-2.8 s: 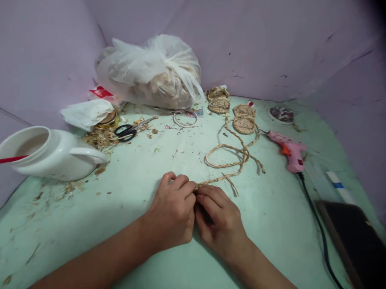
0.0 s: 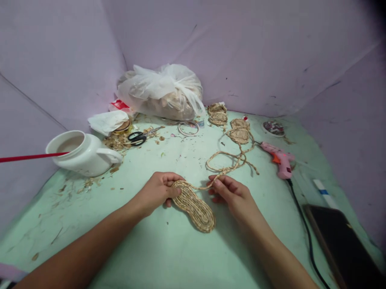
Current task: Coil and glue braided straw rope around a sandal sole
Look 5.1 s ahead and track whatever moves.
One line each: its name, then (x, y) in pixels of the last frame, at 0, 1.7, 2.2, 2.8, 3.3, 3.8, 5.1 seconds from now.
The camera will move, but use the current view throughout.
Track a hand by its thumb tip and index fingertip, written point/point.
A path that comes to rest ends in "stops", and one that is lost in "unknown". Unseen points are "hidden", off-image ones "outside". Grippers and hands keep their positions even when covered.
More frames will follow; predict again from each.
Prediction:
braided straw rope: (229, 163) (224, 157) stops
pink hot glue gun: (280, 158) hidden (251, 201) (234, 201) (232, 200) (235, 202) (241, 208)

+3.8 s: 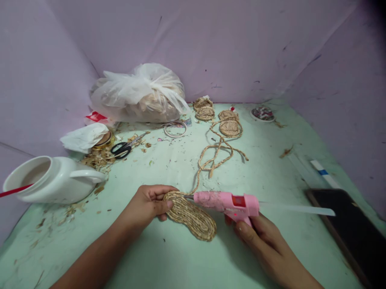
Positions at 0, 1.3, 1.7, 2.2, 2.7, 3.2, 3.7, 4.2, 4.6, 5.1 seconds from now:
coiled straw sandal sole: (189, 216) (189, 214) (189, 214) (188, 213) (187, 211) (187, 212) (186, 211) (187, 210) (186, 215) (183, 211)
pink hot glue gun: (232, 205) (241, 211) (241, 210) (249, 214) (255, 217) (261, 221) (262, 222) (296, 186) (271, 152) (263, 154)
left hand: (179, 204)/(179, 193) (177, 204)/(178, 194) (176, 205)/(178, 194) (174, 203)/(176, 194) (174, 202)/(176, 193) (173, 202)/(175, 193) (173, 202)/(174, 193) (173, 201)/(175, 191) (167, 206)/(165, 209) (167, 222)/(174, 196)
right hand: (235, 221)/(232, 230) (245, 225)/(234, 227) (246, 225)/(237, 230) (253, 229)/(245, 236) (259, 232)/(251, 241) (265, 237)/(257, 247) (267, 237)/(262, 252) (302, 205)/(290, 220) (269, 154)/(277, 158) (197, 226)/(194, 223)

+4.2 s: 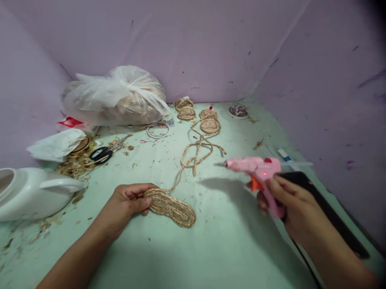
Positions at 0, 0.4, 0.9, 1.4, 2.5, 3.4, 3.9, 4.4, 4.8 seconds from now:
pink hot glue gun: (259, 172) (242, 145) (237, 148) stops
left hand: (155, 201)/(158, 191) (150, 206)/(149, 210) (151, 222)/(157, 196) (156, 214)/(163, 203) (167, 214)/(169, 203) (155, 219)/(158, 202) (155, 219)/(159, 204) (168, 217)/(168, 202) (166, 215)/(167, 197)
right hand: (264, 188)/(258, 202) (242, 147)/(248, 150) (180, 221)/(177, 218) (186, 214)/(175, 212) (187, 210)/(176, 214) (182, 220)/(171, 186) (182, 215)/(178, 194) (182, 215)/(178, 195) (178, 217)/(170, 185)

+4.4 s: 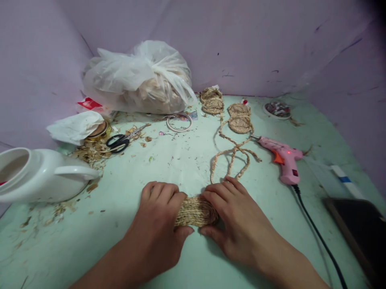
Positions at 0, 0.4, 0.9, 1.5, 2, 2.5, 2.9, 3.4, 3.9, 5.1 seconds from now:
left hand: (186, 226)/(188, 208) (184, 223)/(187, 202) (181, 225)/(183, 210) (181, 221)/(187, 210) (182, 221)/(187, 209) (184, 218)/(189, 207) (186, 218)/(189, 210) (184, 216)/(189, 208) (186, 220)/(189, 215) (187, 219)/(187, 218)
right hand: (202, 227)/(199, 202) (198, 228)/(192, 189) (197, 222)/(183, 195) (200, 220)/(193, 203) (205, 221)/(199, 201) (196, 223)/(191, 219) (194, 221)/(190, 217) (194, 219)/(191, 216) (193, 219)/(190, 215) (192, 221)/(188, 209)

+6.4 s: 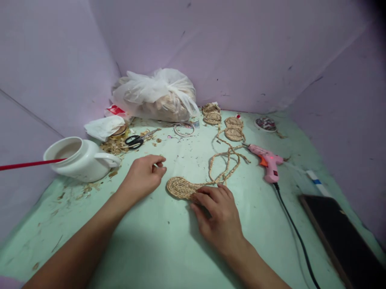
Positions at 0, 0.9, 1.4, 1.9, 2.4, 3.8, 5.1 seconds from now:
left hand: (165, 168)/(167, 163) (162, 176)/(164, 168) (177, 200)/(181, 184) (169, 172)/(161, 154) (178, 194)/(180, 177) (183, 200)/(189, 189) (183, 199)/(183, 203)
right hand: (198, 201)/(192, 198) (239, 178)/(236, 167) (211, 201)/(208, 186) (212, 199)/(208, 182) (214, 197)/(212, 179) (195, 197)/(196, 187) (194, 197)/(191, 197)

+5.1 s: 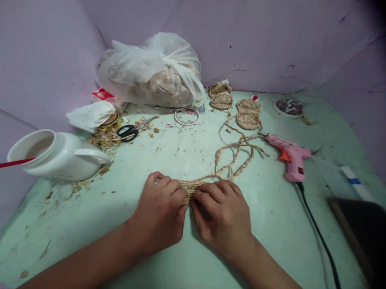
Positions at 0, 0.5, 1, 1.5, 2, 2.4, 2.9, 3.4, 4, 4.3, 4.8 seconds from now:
coiled straw sandal sole: (190, 191) (191, 188) (195, 192) (200, 192) (199, 192) (192, 191) (192, 185) (188, 186) (189, 188) (193, 188) (189, 192)
braided straw rope: (236, 156) (236, 158) (241, 151) (241, 145) (241, 147) (239, 151) (239, 151) (239, 151) (237, 144) (237, 147) (236, 149)
left hand: (183, 204)/(183, 208) (185, 201)/(185, 206) (191, 202)/(193, 185) (188, 199)/(197, 195) (188, 199)/(199, 192) (183, 194)/(196, 182) (184, 189)/(195, 173) (183, 187)/(191, 171) (185, 192)/(193, 175) (188, 190)/(194, 175) (130, 141)/(133, 139)
right hand: (196, 202)/(193, 201) (196, 199)/(194, 200) (242, 182)/(234, 175) (206, 199)/(211, 168) (206, 198)/(211, 171) (272, 174)/(277, 158) (285, 165)/(294, 173) (295, 165)/(299, 158) (215, 163)/(211, 171) (212, 161)/(208, 171) (209, 164)/(206, 175)

